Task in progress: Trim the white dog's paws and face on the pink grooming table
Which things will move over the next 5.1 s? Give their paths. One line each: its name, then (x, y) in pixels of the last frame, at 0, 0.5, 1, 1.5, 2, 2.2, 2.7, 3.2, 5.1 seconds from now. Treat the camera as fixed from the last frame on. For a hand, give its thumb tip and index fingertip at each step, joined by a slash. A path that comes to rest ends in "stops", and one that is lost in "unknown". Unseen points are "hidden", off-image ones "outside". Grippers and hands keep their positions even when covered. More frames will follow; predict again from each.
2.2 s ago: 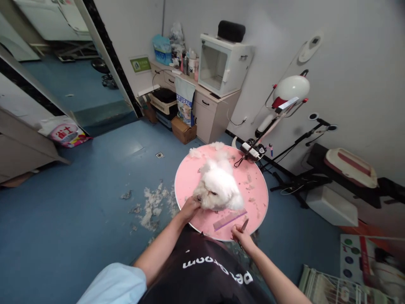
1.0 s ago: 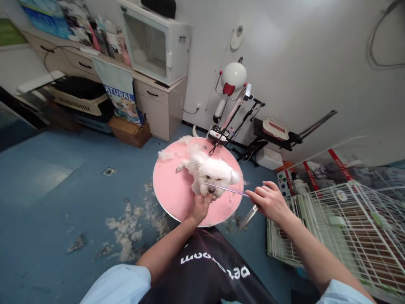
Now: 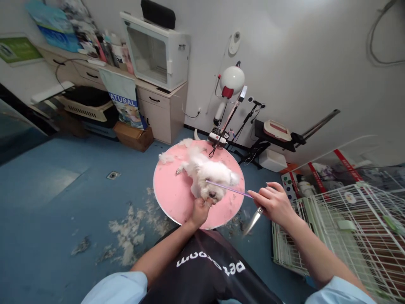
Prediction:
purple grooming comb: (229, 188) (229, 184) (219, 190) (224, 208) (219, 210) stops
curved metal scissors: (254, 220) (251, 205) (240, 214) (232, 202) (232, 202) (229, 200) (230, 199) (234, 194) (240, 187)
left hand: (213, 197)/(215, 203) (212, 198)/(214, 204) (211, 196)/(213, 201) (210, 194)/(211, 192) (211, 193)/(212, 190) (211, 193)/(213, 191) (213, 194)/(214, 192) (215, 194)/(216, 193) (211, 198)/(211, 195)
right hand: (254, 196)/(247, 193) (254, 186)/(247, 185) (244, 192)/(238, 189) (229, 201)/(226, 209) (237, 217)/(230, 209) (235, 216)/(228, 206) (237, 209)/(228, 200) (249, 206)/(238, 199) (230, 197)/(233, 195)

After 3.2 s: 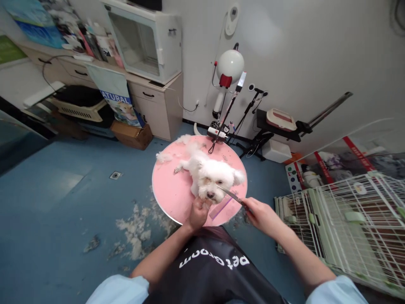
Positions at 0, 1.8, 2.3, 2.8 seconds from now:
purple grooming comb: (221, 206) (221, 206) (236, 192) (251, 179)
curved metal scissors: (234, 197) (241, 187) (244, 190) (246, 193)
left hand: (212, 198)/(214, 196) (209, 200)/(209, 196) (214, 189)/(215, 187) (211, 187)/(212, 186)
right hand: (250, 210)/(238, 202) (230, 198)/(233, 195) unknown

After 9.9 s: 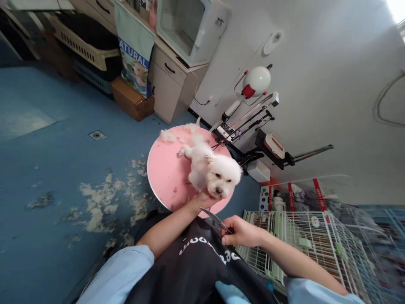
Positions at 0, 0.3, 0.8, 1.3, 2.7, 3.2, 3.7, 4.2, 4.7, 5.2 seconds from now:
purple grooming comb: hidden hidden (211, 210) (211, 210) (211, 210) (218, 210) (236, 204) (230, 205) (251, 202) (245, 203)
curved metal scissors: (219, 222) (217, 216) (231, 206) (230, 199) (237, 197) (214, 200) (229, 216) (235, 230) (245, 228) (231, 223)
small white dog: (213, 171) (213, 170) hidden hidden (213, 166) (214, 170) (227, 170) (217, 172) (224, 172) (231, 171)
right hand: (221, 247)/(227, 241) (224, 229)/(227, 234) (246, 221)/(242, 217) (246, 210)/(243, 207) (251, 201)/(247, 203) (213, 208)/(213, 215) (225, 215)/(219, 214) (243, 210)/(238, 206) (253, 211)/(248, 207) (239, 211)/(236, 205)

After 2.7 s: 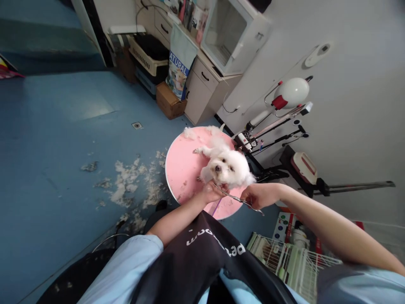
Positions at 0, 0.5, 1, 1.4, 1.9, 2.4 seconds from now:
purple grooming comb: (215, 207) (220, 211) (241, 213) (233, 207) (256, 210) (250, 213)
curved metal scissors: (242, 201) (219, 202) (231, 225) (233, 238) (245, 239) (232, 230)
small white dog: (224, 166) (225, 170) (237, 172) (227, 173) (234, 175) (242, 176)
left hand: (219, 179)/(220, 181) (212, 160)/(210, 161) (226, 189)/(224, 192) (221, 173)/(222, 179) (228, 187)/(231, 186) (232, 175)/(236, 180)
right hand: (257, 209)/(251, 210) (216, 209)/(215, 216) (227, 221)/(221, 219) (246, 219)/(242, 214) (258, 224)/(254, 218) (243, 221)/(241, 213)

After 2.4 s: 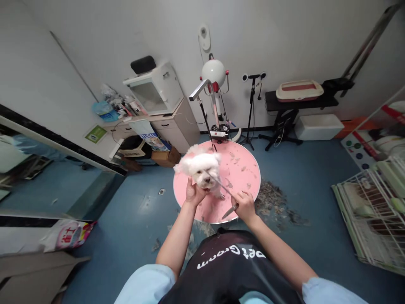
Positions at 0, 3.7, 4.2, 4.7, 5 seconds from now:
purple grooming comb: (225, 187) (247, 190) stops
curved metal scissors: (230, 211) (216, 187) (215, 184) (215, 187) (214, 187)
right hand: (235, 197)/(230, 192) (209, 199)/(211, 191) (210, 195)/(211, 188) stops

